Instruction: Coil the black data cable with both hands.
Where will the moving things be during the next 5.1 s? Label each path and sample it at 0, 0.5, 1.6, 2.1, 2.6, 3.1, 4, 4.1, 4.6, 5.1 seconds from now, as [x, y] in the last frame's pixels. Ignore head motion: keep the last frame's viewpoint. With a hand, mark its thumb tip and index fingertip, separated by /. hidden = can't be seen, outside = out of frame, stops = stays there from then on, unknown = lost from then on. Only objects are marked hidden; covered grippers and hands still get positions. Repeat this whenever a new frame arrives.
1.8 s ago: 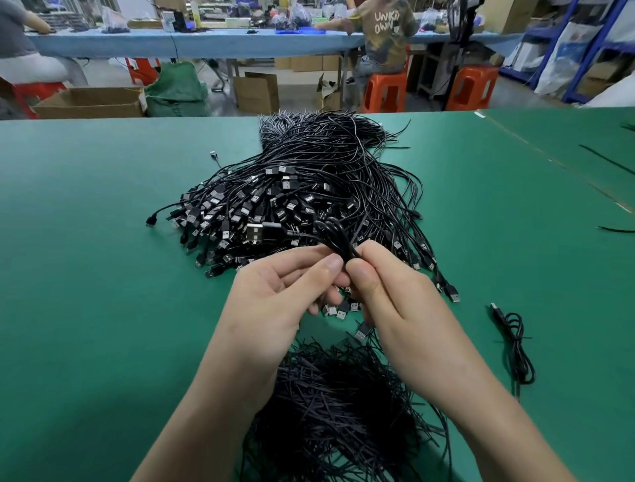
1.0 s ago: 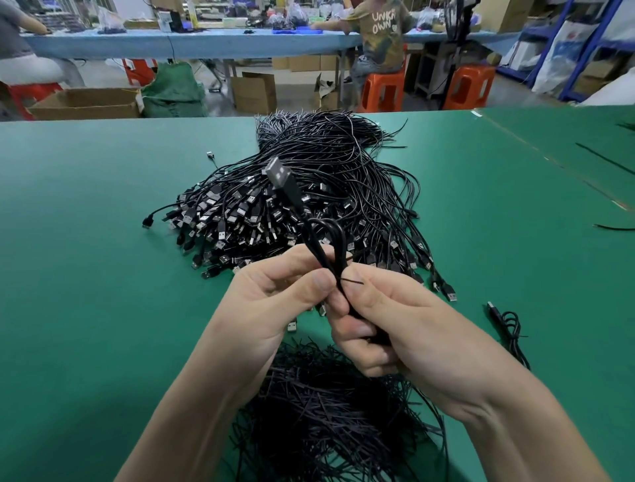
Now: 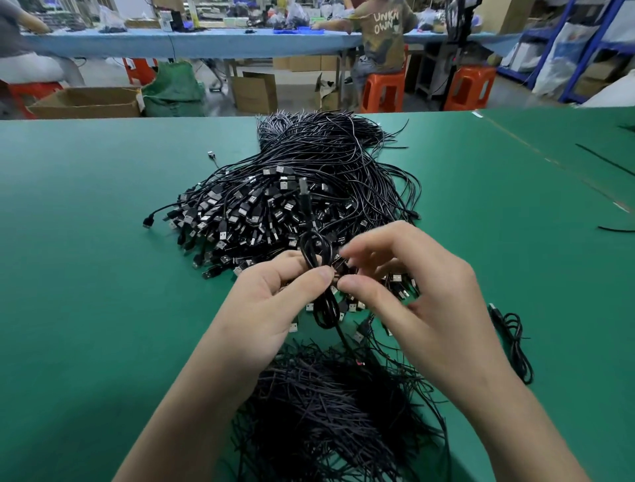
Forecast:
black USB data cable: [322, 276] [345, 278] [358, 270] [356, 267] [354, 272] [364, 274] [352, 274] [356, 273] [361, 291] [444, 277]
black twist tie: [335, 275] [349, 270] hidden hidden hidden hidden hidden hidden hidden hidden
left hand: [323, 268]/[345, 274] [354, 280]/[358, 291] [354, 288]/[364, 250] [334, 265]/[360, 264] [354, 290]/[329, 251] [343, 280]/[357, 259] [353, 290]/[365, 248] [351, 288]/[359, 245] [329, 282]/[347, 270] [314, 292]/[327, 271]
right hand: [341, 275]/[343, 257] [357, 257]/[358, 267] [374, 246]/[371, 269] [372, 247]/[368, 270] [366, 246]/[367, 268] [354, 265]/[356, 274] [361, 256]/[357, 274] [360, 259]/[359, 278] [340, 277]/[341, 290] [422, 269]/[442, 270]

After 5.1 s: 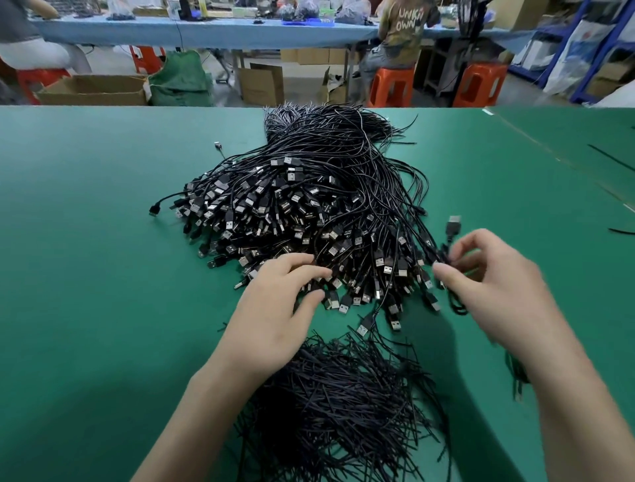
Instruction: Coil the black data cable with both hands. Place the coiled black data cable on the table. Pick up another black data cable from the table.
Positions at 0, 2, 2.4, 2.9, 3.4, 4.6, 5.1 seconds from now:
black USB data cable: [451, 273] hidden [505, 320] stops
black USB data cable: hidden [406, 290] [384, 297] [462, 267] [384, 285] [413, 253] [471, 230]
left hand: [320, 284]/[333, 264] [367, 257]/[390, 231] [352, 248]/[383, 250] [390, 305]/[417, 297] [345, 247]/[345, 258] [351, 269]/[411, 267] [386, 304]/[403, 300]
right hand: [429, 264]/[450, 266] [380, 251]/[380, 286] [364, 289]/[381, 373] [464, 211]/[426, 192] [392, 245]/[343, 288] [401, 237]/[346, 215] [465, 207]/[443, 171]

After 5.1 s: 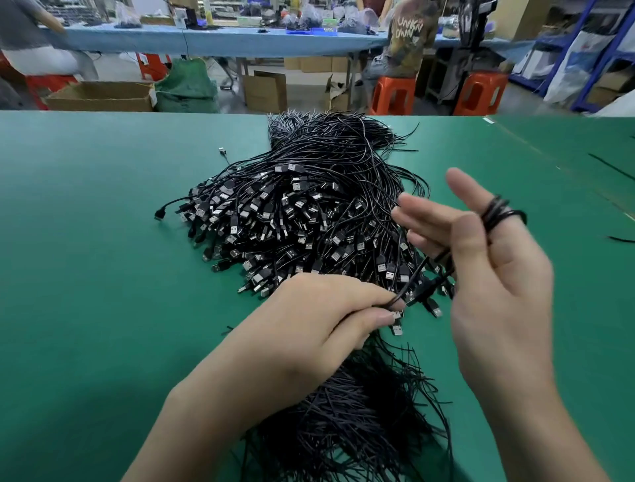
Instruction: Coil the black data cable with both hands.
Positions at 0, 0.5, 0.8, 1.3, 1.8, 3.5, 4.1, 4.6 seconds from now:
black USB data cable: [471, 237] [354, 300] [364, 300] [363, 294] [337, 284] [349, 275] [402, 263] [444, 252]
left hand: [388, 307]/[405, 304] [349, 256]/[321, 272] [356, 273]/[384, 254] [348, 258]/[353, 265] [334, 240]/[339, 256] [348, 251]/[368, 247] unknown
right hand: [465, 214]/[444, 179] [347, 300]/[310, 331] [360, 300]/[318, 334] [349, 277]/[334, 295] [318, 290]/[305, 299] [343, 275]/[329, 295] unknown

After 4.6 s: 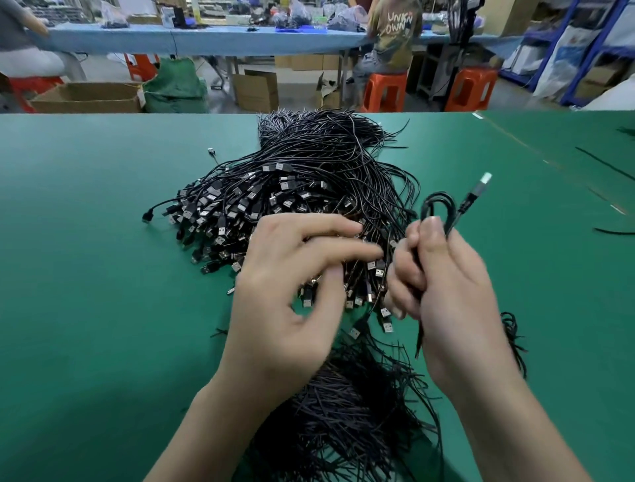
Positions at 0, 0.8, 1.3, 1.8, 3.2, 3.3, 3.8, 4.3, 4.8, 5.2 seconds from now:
black USB data cable: [429, 248] [340, 283] [333, 275] [375, 264] [366, 263] [345, 262] [343, 260] [356, 263] [349, 264] [350, 265]
black twist tie: hidden hidden hidden hidden [322, 292] [323, 279] [331, 267] [371, 269] [360, 265] [358, 262]
left hand: [334, 270]/[372, 246] [337, 247]/[351, 298] [324, 248]/[352, 262] [353, 355]/[338, 355] [316, 280]/[324, 283] [319, 269]/[324, 266] [326, 262]/[344, 270] [344, 270]/[349, 253] [338, 264]/[342, 272] [341, 261]/[350, 302]
right hand: [428, 216]/[407, 253] [337, 265]/[339, 315] [336, 276]/[341, 315] [373, 254]/[379, 283] [363, 257]/[369, 286] [347, 264]/[353, 292] [346, 263]/[347, 295] [354, 256]/[357, 293] [346, 264]/[354, 313] [351, 267]/[352, 320]

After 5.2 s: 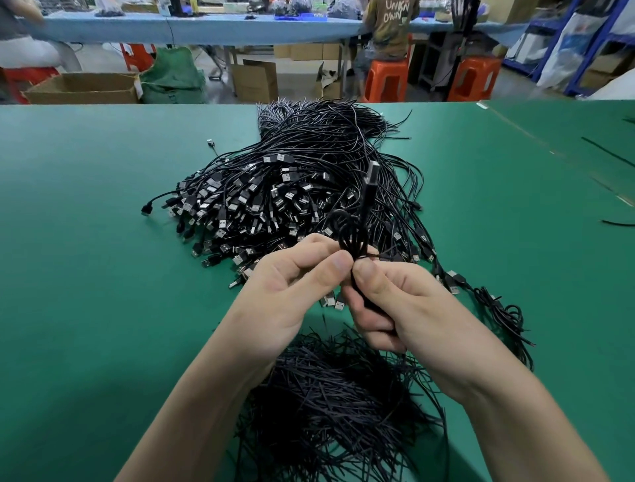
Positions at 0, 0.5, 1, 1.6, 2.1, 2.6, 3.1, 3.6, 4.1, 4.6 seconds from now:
black USB data cable: [356, 258] [352, 260] [346, 256] [344, 260] [368, 254] [379, 272] [375, 264] [370, 259] [380, 261] [361, 269]
black twist tie: [365, 255] [361, 256] [356, 253] [353, 260] hidden hidden hidden hidden hidden hidden
left hand: [347, 254]/[356, 297] [340, 251]/[353, 299] [341, 248]/[351, 295] [344, 251]/[358, 286] [365, 260]/[369, 266] [370, 266]/[377, 259] [362, 283]/[378, 244] [369, 290]/[357, 240] [359, 267]/[376, 241] [354, 269]/[351, 234]
right hand: [358, 260]/[359, 315] [343, 263]/[357, 310] [343, 265]/[356, 299] [349, 259]/[360, 249] [378, 237]/[380, 255] [369, 243]/[379, 261] [379, 244]/[391, 259] [375, 239]/[383, 259] [370, 263]/[380, 256] [363, 241]/[372, 264]

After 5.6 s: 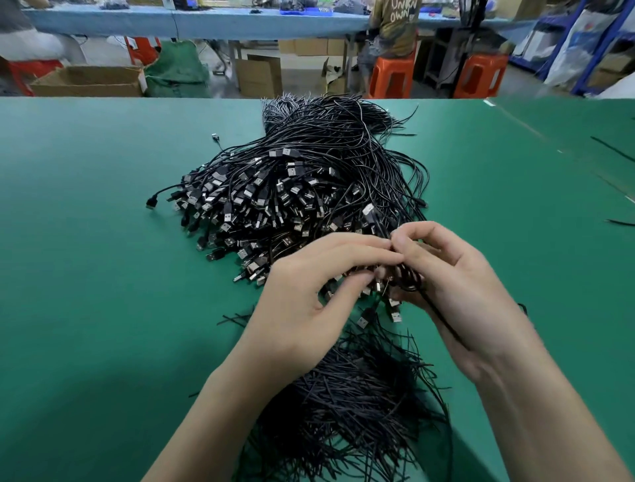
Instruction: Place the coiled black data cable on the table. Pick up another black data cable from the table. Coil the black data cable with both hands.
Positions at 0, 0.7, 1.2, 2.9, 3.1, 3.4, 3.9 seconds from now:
black USB data cable: [402, 273] [503, 302] hidden [497, 306] stops
black USB data cable: hidden hidden [448, 273] hidden [420, 245] [442, 240] [371, 265]
left hand: [361, 271]/[390, 254] [369, 305]/[381, 292] [387, 304]/[356, 307] unknown
right hand: [387, 241]/[392, 243] [483, 289]/[487, 295] [431, 269]/[436, 292] unknown

